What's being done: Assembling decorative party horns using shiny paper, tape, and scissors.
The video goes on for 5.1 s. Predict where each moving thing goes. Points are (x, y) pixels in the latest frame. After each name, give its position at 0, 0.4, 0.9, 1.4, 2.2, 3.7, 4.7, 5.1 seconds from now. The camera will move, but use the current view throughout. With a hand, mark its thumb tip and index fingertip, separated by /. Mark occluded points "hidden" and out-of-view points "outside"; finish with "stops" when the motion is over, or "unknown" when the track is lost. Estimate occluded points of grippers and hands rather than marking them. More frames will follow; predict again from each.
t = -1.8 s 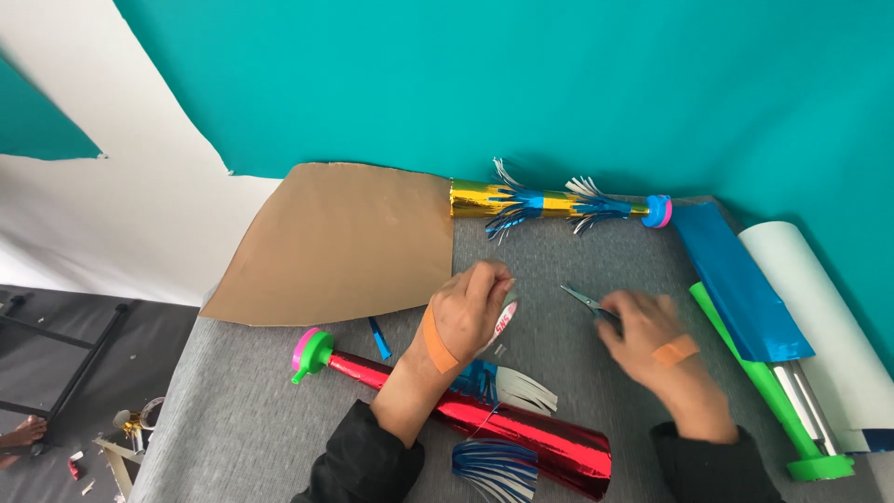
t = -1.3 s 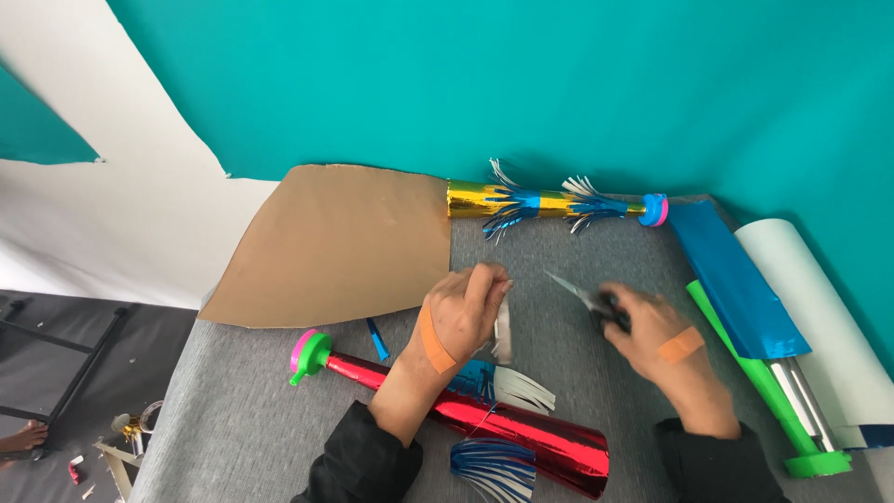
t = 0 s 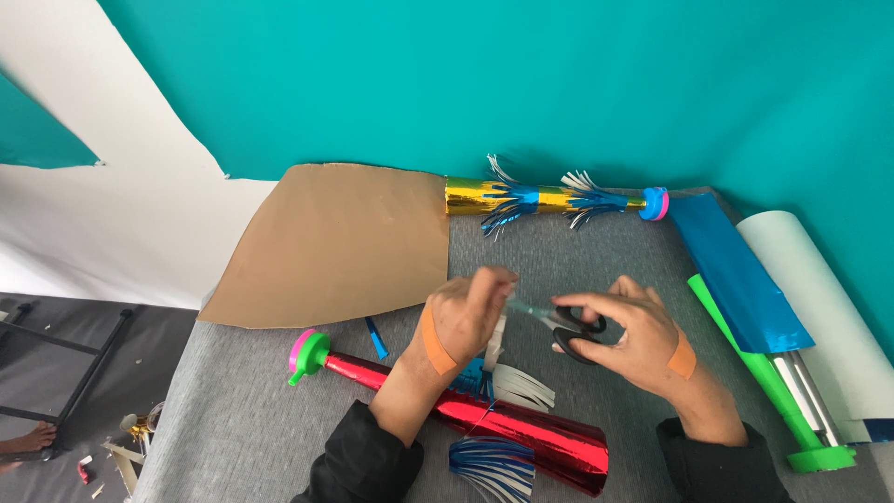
black-handled scissors: (553, 320) (600, 304) (594, 308) stops
blue and white fringed foil strip: (494, 422) (494, 422) (494, 422) (494, 422) (494, 422) (494, 422) (494, 422) (494, 457)
small piece of clear tape: hidden hidden (530, 294) (546, 311) (506, 355) hidden (466, 344) hidden
left hand: (506, 286)/(505, 283) (487, 269)/(487, 269) (535, 306)/(527, 281) (557, 335)/(551, 298) (517, 286)/(516, 260) (535, 308)/(528, 274) (465, 285)/(475, 262) (485, 487)/(463, 443)
right hand: (572, 349)/(558, 301) (601, 329)/(609, 297) (582, 293)/(563, 288) (551, 310)/(544, 306) (515, 349)/(513, 341) (516, 351)/(548, 275) (522, 393)/(534, 392) (545, 489)/(537, 404)

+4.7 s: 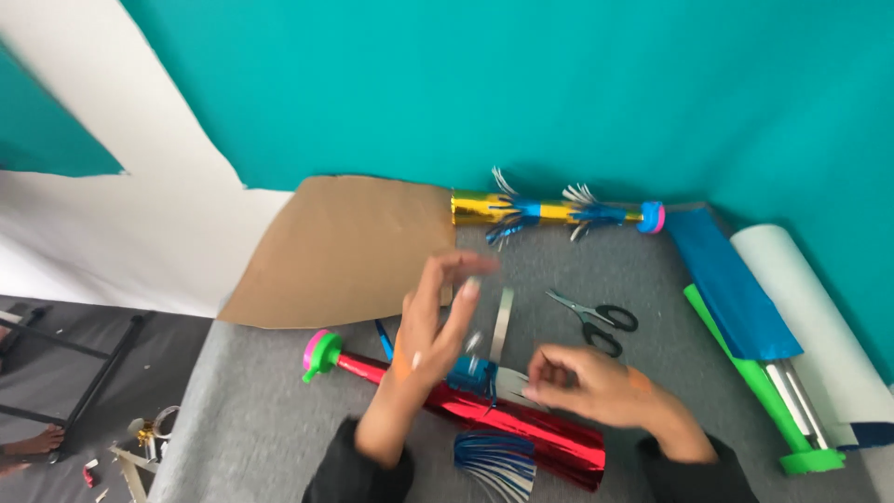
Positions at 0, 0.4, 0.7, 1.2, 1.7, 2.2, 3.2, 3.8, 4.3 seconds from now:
red foil party horn: (458, 402) (459, 412) (473, 442) (482, 463) (487, 456) (500, 434) (462, 453) (448, 433) (450, 446)
blue and white fringed foil strip: (496, 418) (498, 451) (503, 471) (499, 486) (496, 478) (559, 445) (574, 500) (585, 475) (586, 491)
left hand: (474, 287)/(483, 266) (489, 481)/(468, 439) outside/(497, 493) outside (453, 466)/(452, 413) (474, 453)/(446, 416) (419, 485)/(404, 439) (418, 465)/(400, 423) (419, 477)/(402, 432)
right hand: (524, 393)/(536, 393) (546, 486)/(539, 406) (574, 497)/(564, 429) outside/(528, 490) outside outside/(582, 501) (562, 453)/(528, 427) (594, 400)/(553, 399) (611, 446)/(602, 408)

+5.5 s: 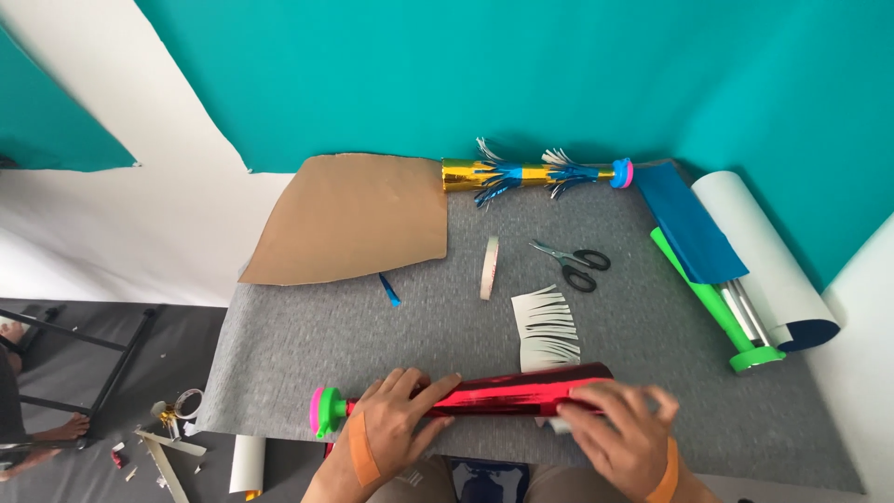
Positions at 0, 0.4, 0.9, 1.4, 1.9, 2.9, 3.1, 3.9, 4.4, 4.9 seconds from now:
red foil party horn: (467, 397) (470, 394) (473, 395) (470, 395) (469, 389) (473, 384) (472, 384) (470, 393) (472, 379) (472, 378)
blue and white fringed foil strip: (549, 352) (550, 351) (550, 355) (559, 364) (566, 363) (565, 371) (564, 372) (551, 364) (561, 355) (564, 358)
left hand: (450, 415)/(455, 378) (524, 425)/(507, 365) (534, 403)/(551, 389) (534, 403)/(549, 392) (534, 400)/(539, 382) (533, 396)/(535, 386) (534, 396)/(536, 386) (519, 409)/(538, 403) (527, 392)/(537, 356) (526, 387)/(534, 348)
right hand: (570, 416)/(563, 409) (560, 385)/(565, 385) (547, 372)/(557, 364) (525, 321)/(523, 295) (552, 328)/(568, 326) (550, 358)/(566, 355) (546, 349)/(560, 348) (569, 382)/(544, 381) (525, 448)/(519, 418) (506, 442)/(524, 411)

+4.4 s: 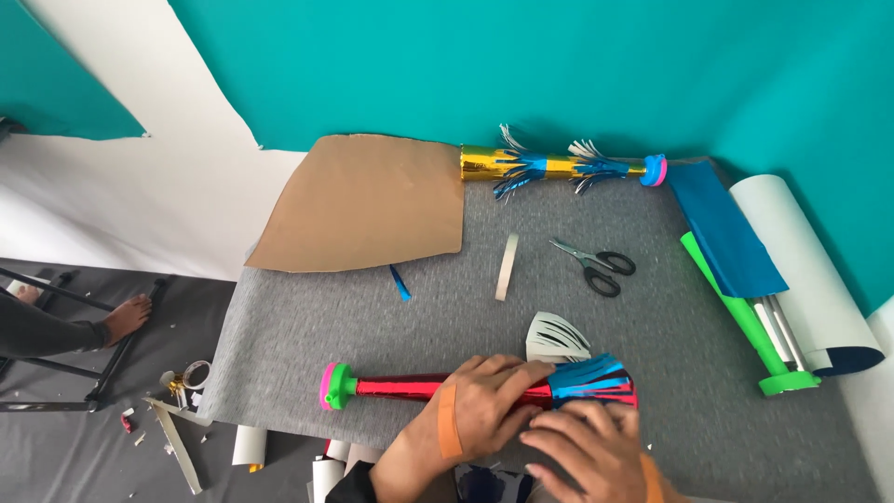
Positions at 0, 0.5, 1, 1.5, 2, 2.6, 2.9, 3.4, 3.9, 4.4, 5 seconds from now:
red foil party horn: (479, 387) (478, 386) (477, 386) (477, 387) (475, 404) (468, 410) (468, 409) (468, 409) (469, 410) (472, 406) (477, 410)
blue and white fringed foil strip: (576, 369) (579, 372) (578, 372) (578, 373) (562, 382) (556, 372) (553, 372) (551, 368) (559, 386) (564, 378) (579, 399)
left hand: (537, 404)/(550, 368) (536, 399)/(547, 359) (535, 398)/(546, 360) (537, 403)/(548, 366) (532, 425)/(555, 411) (529, 441)/(551, 428) (528, 444)/(550, 429) (531, 446)/(553, 430) (533, 441)/(553, 425) (533, 438)/(536, 431) (539, 446)/(535, 445)
right hand: (530, 462)/(526, 429) (511, 453)/(531, 421) (516, 442)/(528, 459) (535, 447)/(523, 443) (581, 396)/(575, 391) (564, 392)/(555, 393) (563, 395)/(556, 394) (553, 394)/(552, 400) (573, 431)/(541, 389) (586, 469)/(557, 398) (548, 352)/(523, 327)

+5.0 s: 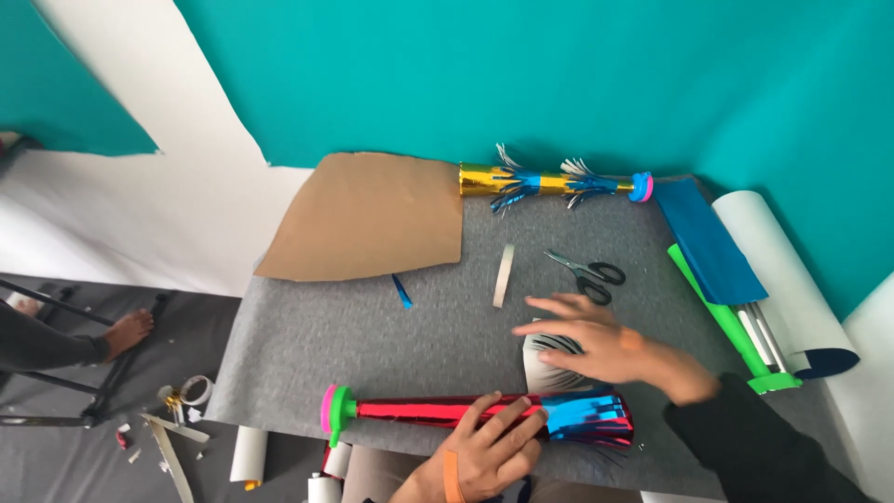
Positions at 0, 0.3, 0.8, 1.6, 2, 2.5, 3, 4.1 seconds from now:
red foil party horn: (476, 412) (476, 412) (478, 404) (476, 396) (472, 393) (475, 386) (478, 384) (476, 399)
blue and white fringed foil strip: (573, 401) (574, 403) (581, 405) (554, 412) (574, 385) (575, 385) (577, 382) (583, 370)
left hand: (535, 446)/(531, 445) (522, 448)/(536, 448) (531, 422)/(548, 411) (537, 415)/(531, 391) (535, 408)/(544, 383) (532, 417)/(541, 368) (538, 408)/(541, 364) (543, 403)/(553, 379)
right hand: (544, 359)/(519, 335) (538, 372)/(548, 369) (537, 372)/(549, 369) (574, 399)/(565, 403) (560, 440)/(552, 410) (561, 427)/(559, 428) (574, 426)/(570, 418) (556, 414)/(563, 404)

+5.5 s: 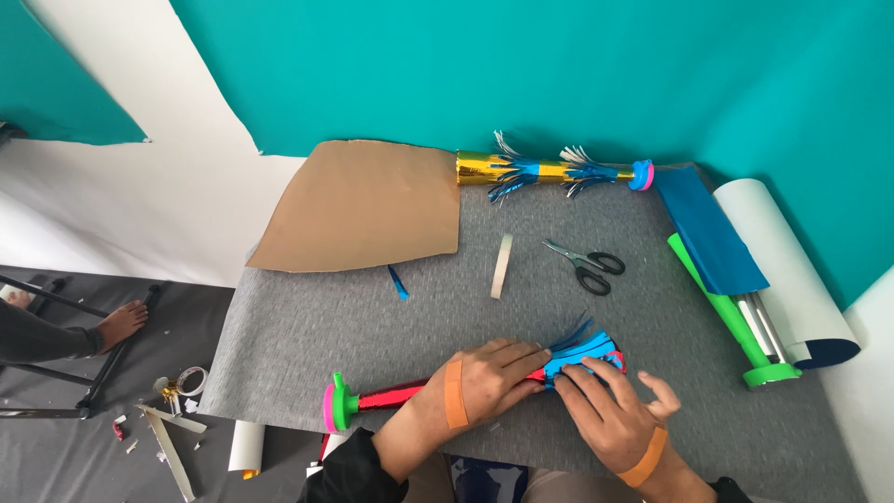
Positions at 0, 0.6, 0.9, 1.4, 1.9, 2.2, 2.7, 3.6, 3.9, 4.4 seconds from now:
red foil party horn: (475, 383) (472, 376) (471, 372) (469, 362) stops
blue and white fringed foil strip: (578, 354) (575, 348) (573, 341) (567, 338) (564, 338) (563, 337) (562, 332) stops
small piece of clear tape: (486, 427) (486, 427) (486, 427) (486, 427) (466, 402) (498, 371) (537, 332) (526, 331) (526, 331) (530, 342)
left hand: (541, 384)/(548, 353) (536, 376)/(543, 359) (529, 380)/(544, 351) (522, 369)/(539, 339) (520, 365)/(534, 334) (521, 364)/(536, 334) (519, 365)/(536, 336) (519, 364)/(528, 329) (520, 364)/(526, 332) (517, 364)/(538, 329)
right hand: (563, 374)/(558, 382) (564, 382)/(553, 367) (564, 372)/(551, 363) (505, 412)/(517, 392) (478, 407)/(486, 418) (538, 435)/(533, 436) (588, 331)/(587, 339) (566, 359)/(570, 358) (559, 357)/(563, 356) (550, 362)/(554, 359)

